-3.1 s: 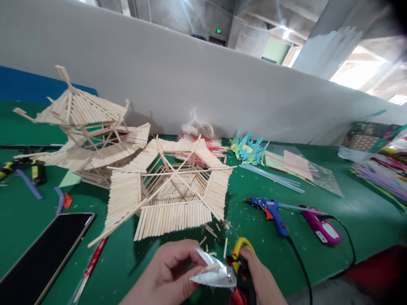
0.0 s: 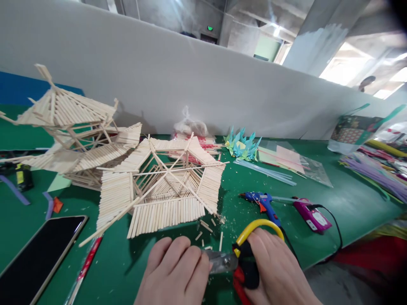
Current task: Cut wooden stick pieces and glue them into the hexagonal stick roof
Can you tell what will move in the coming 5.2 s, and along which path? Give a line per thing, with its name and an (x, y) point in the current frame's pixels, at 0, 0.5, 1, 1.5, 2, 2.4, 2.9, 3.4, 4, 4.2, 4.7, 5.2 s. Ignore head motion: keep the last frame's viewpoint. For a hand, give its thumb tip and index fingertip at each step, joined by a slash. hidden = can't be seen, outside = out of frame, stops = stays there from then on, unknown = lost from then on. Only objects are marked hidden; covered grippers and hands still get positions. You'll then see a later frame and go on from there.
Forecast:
red and yellow handled scissors: (238, 261) (255, 239) (240, 236) (237, 237) (237, 249) (235, 252) (233, 257) (228, 267) (229, 271) (230, 274) (229, 274) hidden
short wooden stick piece: hidden hidden (211, 247) (208, 238) (198, 230) (200, 233) (200, 242) (203, 245) (206, 251) (208, 253) (207, 255) (206, 252)
right hand: (248, 267)/(244, 255) (236, 253)/(234, 239) (221, 235)/(222, 228) (219, 245)/(225, 233) (235, 267)/(239, 249) (233, 269)/(238, 251) (234, 280)/(234, 254) (232, 277)/(224, 252) (228, 281)/(222, 260) (229, 275)/(224, 265) (225, 280)/(222, 261) unknown

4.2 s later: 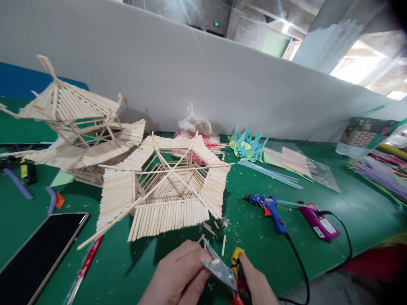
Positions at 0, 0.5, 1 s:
left hand: (208, 268)/(222, 282) (211, 266)/(218, 290) (214, 260)/(222, 277)

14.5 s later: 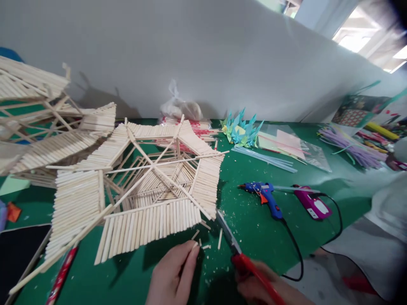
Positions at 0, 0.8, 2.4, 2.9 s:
red and yellow handled scissors: (240, 257) (253, 219) stops
short wooden stick piece: (195, 236) (193, 248) (217, 250) (205, 252)
left hand: (196, 254)/(199, 249) (208, 247)/(215, 266) unknown
right hand: (236, 279)/(237, 273) (214, 276)/(219, 234) (223, 255)/(220, 256) (264, 233)/(262, 213)

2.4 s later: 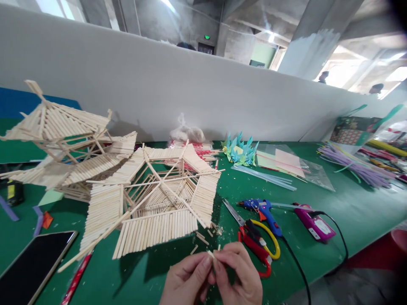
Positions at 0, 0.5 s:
short wooden stick piece: (211, 254) (201, 259)
right hand: (216, 261)/(212, 258) (261, 249)/(259, 229)

